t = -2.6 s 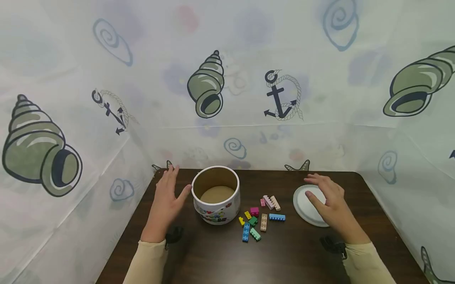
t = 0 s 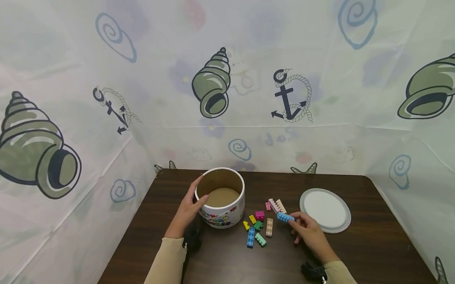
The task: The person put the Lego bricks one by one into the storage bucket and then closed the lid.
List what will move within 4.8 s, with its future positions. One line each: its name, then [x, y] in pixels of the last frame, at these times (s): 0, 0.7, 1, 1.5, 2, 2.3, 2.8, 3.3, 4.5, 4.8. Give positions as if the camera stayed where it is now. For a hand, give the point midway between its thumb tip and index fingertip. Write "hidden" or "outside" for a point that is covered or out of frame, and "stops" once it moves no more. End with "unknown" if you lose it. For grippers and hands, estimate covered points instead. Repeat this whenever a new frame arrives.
long blue Lego brick: [285, 218] [287, 216] [287, 216] [290, 213] [285, 191] [276, 178] [246, 174] [223, 170] [218, 200] [218, 200]
right hand: [281, 219] [285, 213] [286, 213] [285, 210] [285, 188] [278, 176] [247, 170] [224, 166] [223, 170] [228, 174]

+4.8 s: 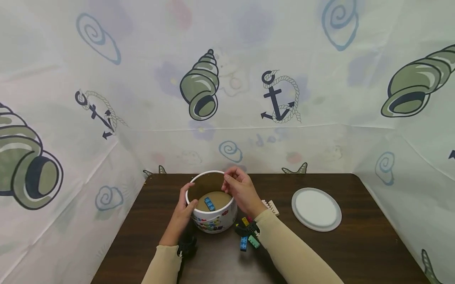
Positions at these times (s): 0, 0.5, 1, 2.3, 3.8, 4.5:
right hand: [218, 176] [238, 185] [264, 188] [268, 203] [271, 201] [275, 198]

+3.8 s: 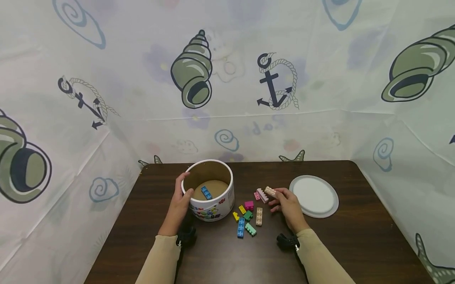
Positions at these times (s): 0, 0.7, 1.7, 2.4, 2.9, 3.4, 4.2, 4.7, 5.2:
long beige Lego brick: [271, 192] [274, 196] [253, 177] [223, 167] [211, 167] [213, 175] [214, 185] stops
right hand: [267, 191] [271, 189] [254, 173] [222, 157] [209, 160] [209, 162] [213, 168] [218, 185] [252, 188]

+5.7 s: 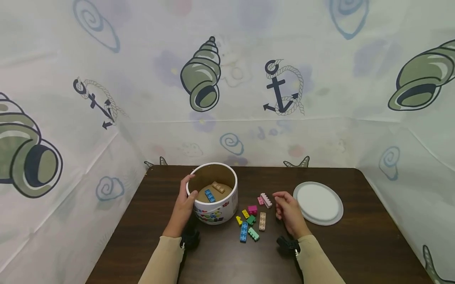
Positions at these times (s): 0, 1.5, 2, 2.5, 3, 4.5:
long light pink Lego brick: [266, 200] [267, 200] [266, 199] [268, 196] [270, 197] [267, 177]
right hand: [268, 196] [263, 203] [263, 202] [264, 199] [269, 194] [269, 175]

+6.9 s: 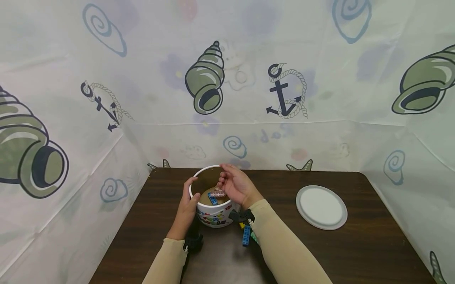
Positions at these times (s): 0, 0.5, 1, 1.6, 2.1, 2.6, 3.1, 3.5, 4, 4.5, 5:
right hand: [216, 165] [213, 171] [211, 185] [228, 197] [249, 200] [270, 206] [261, 213] [256, 220] stops

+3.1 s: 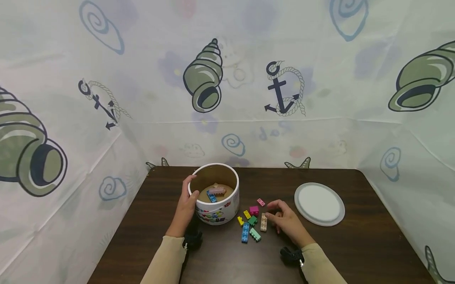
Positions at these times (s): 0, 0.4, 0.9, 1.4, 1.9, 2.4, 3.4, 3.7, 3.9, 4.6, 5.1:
long beige Lego brick: [264, 222] [264, 221] [265, 219] [265, 217] [268, 217] [273, 210] [269, 209] [271, 209] [269, 207] [258, 179] [233, 166]
right hand: [260, 210] [255, 216] [254, 217] [254, 218] [255, 220] [259, 214] [259, 206] [261, 206] [262, 207] [255, 178] [232, 165]

